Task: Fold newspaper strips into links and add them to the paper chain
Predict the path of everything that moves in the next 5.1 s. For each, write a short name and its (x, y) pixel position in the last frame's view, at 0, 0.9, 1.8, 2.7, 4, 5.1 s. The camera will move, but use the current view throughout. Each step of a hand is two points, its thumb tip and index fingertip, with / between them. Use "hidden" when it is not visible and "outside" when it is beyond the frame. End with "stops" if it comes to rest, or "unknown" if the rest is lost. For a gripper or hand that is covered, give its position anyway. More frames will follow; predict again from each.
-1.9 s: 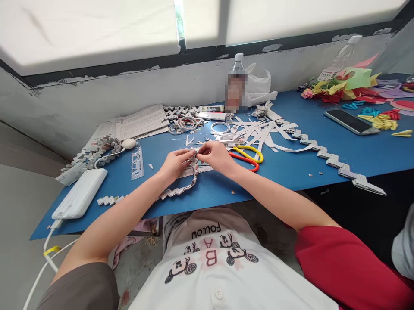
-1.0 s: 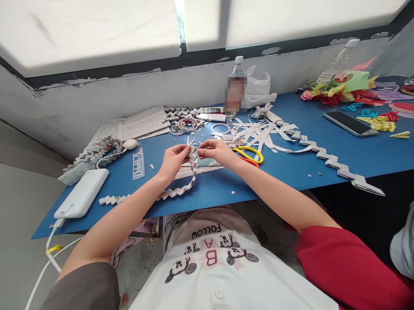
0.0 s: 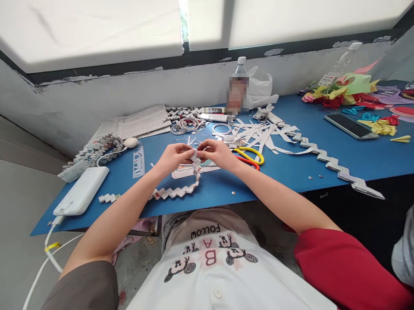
zigzag newspaper link chain: (167, 194) (166, 191) (120, 202) (119, 204) (163, 186) (166, 187)
left hand: (199, 150)/(195, 153) (200, 153)/(197, 144) (197, 156)/(196, 146) (195, 163)/(198, 158) stops
right hand: (195, 154)/(198, 153) (197, 149)/(201, 150) (200, 152)/(199, 154) (207, 155)/(208, 157) (207, 156)/(208, 158) (204, 160)/(208, 161)

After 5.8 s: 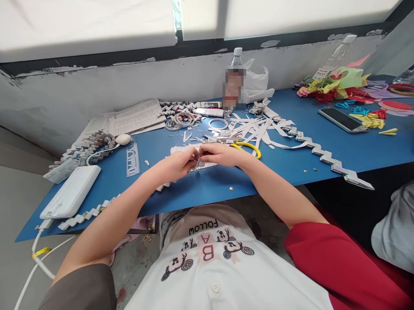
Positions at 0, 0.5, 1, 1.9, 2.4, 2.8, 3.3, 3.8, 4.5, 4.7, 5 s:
zigzag newspaper link chain: (161, 187) (114, 200) (113, 200) (161, 184) stops
left hand: (194, 164)/(197, 163) (198, 167)/(200, 167) (197, 163)/(199, 162) (194, 148)/(189, 146) (195, 143)/(188, 147) (193, 143)/(191, 144) (194, 142)/(191, 147) (195, 143)/(190, 148) (196, 148)/(193, 152) stops
right hand: (201, 160)/(203, 161) (201, 157)/(204, 159) (203, 161)/(202, 162) (198, 151)/(201, 142) (197, 151)/(200, 150) (196, 154)/(194, 149) (195, 159)/(198, 158) (193, 158)/(194, 152) (195, 143)/(197, 137) (194, 138)/(199, 145) (191, 143)/(195, 149)

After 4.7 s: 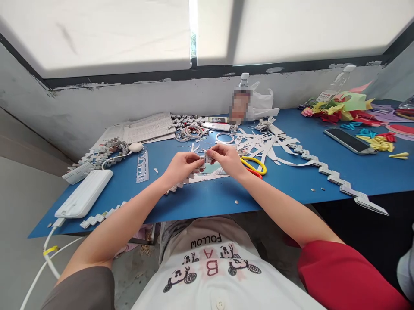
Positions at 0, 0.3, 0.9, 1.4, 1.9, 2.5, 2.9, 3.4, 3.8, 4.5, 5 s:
zigzag newspaper link chain: (169, 190) (169, 191) (159, 182) (161, 166) (136, 167) (147, 163) (152, 163) (147, 160) (154, 161) (149, 160) (150, 162)
newspaper piece with green picture: (212, 169) (212, 169) (212, 169) (212, 169) (205, 169) (208, 166) (201, 152) (209, 137) (210, 145) (206, 146) (205, 169)
white printed newspaper piece: hidden hidden (190, 167) (190, 167) (190, 167) (190, 167) (191, 146) (204, 140) stops
left hand: (208, 162)/(203, 164) (208, 161)/(202, 165) (183, 177)/(178, 175) (164, 154)/(157, 157) (188, 150)/(178, 156) (193, 153)/(187, 157) (192, 152)/(189, 156) (183, 143)/(182, 151) (188, 149)/(186, 155) (182, 147)/(181, 154) (191, 151)/(185, 162)
right hand: (204, 150)/(208, 156) (202, 154)/(204, 159) (217, 140)/(221, 145) (208, 153)/(212, 152) (203, 169)/(203, 160) (201, 165)/(203, 162) (204, 151)/(203, 150) (213, 131)/(217, 138) (215, 141)/(212, 137) (210, 142)/(212, 144) (207, 166)/(208, 159)

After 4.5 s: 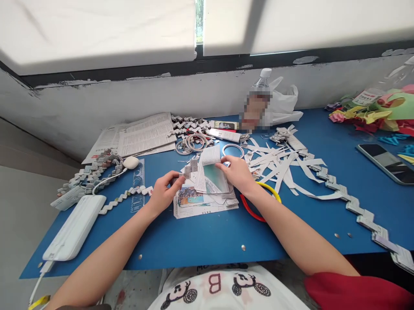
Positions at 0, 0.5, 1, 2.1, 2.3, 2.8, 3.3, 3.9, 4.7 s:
zigzag newspaper link chain: (146, 190) (146, 196) (158, 195) (157, 204) stops
newspaper piece with green picture: (212, 172) (210, 201) (218, 218) stops
thin white tape roll: (232, 151) (232, 151) (232, 151) (211, 192) (211, 189) (206, 193) (208, 202) (204, 195) (203, 192)
left hand: (184, 178)/(182, 184) (194, 188)/(187, 198) (205, 199)/(198, 201) (208, 210)/(204, 214) (205, 214)/(209, 212) (196, 222)/(216, 203) (211, 212)/(212, 204) (204, 197)/(205, 200) (202, 192)/(198, 200)
right hand: (217, 164)/(219, 165) (212, 199)/(213, 185) (236, 162)/(232, 158) (213, 200)/(208, 197) (216, 189)/(212, 184) (204, 189)/(203, 192) (211, 216)/(205, 211) (218, 193)/(213, 188) (218, 188)/(217, 189)

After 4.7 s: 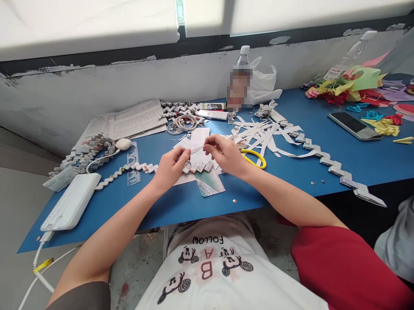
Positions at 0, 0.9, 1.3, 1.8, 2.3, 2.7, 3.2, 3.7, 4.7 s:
thin white tape roll: (192, 152) (171, 145) (168, 149) stops
left hand: (190, 151)/(188, 161) (180, 147)/(178, 145) (202, 170)/(204, 169) (203, 173)/(203, 172) (204, 168)/(203, 160) (203, 166)/(200, 166) (198, 169)/(199, 169) stops
right hand: (204, 146)/(205, 149) (209, 162)/(216, 166) (209, 163)/(214, 167) (210, 166)/(212, 157) (210, 156)/(215, 161) (208, 159)/(211, 158) (203, 166)/(201, 168) stops

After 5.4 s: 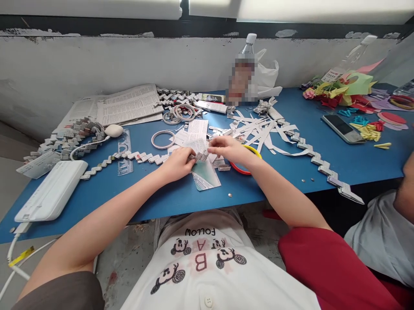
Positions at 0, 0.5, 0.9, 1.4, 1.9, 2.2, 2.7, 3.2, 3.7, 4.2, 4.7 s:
left hand: (195, 160)/(195, 160) (186, 145)/(186, 141) (192, 157)/(191, 146) (188, 156)/(190, 154) (188, 155)/(191, 145) (188, 156)/(192, 153) (189, 156)/(191, 157) (193, 152)/(191, 149) (190, 155)/(196, 145) (190, 162)/(197, 159) (199, 163)/(195, 160)
right hand: (207, 150)/(208, 151) (233, 130)/(227, 124) (203, 139)/(196, 138) (201, 140)/(195, 143) (202, 144)/(197, 149) (203, 147)/(199, 152) (205, 152)/(199, 157) (196, 152)/(195, 150) (200, 154)/(196, 150) (206, 156)/(201, 158) (207, 162)/(200, 162)

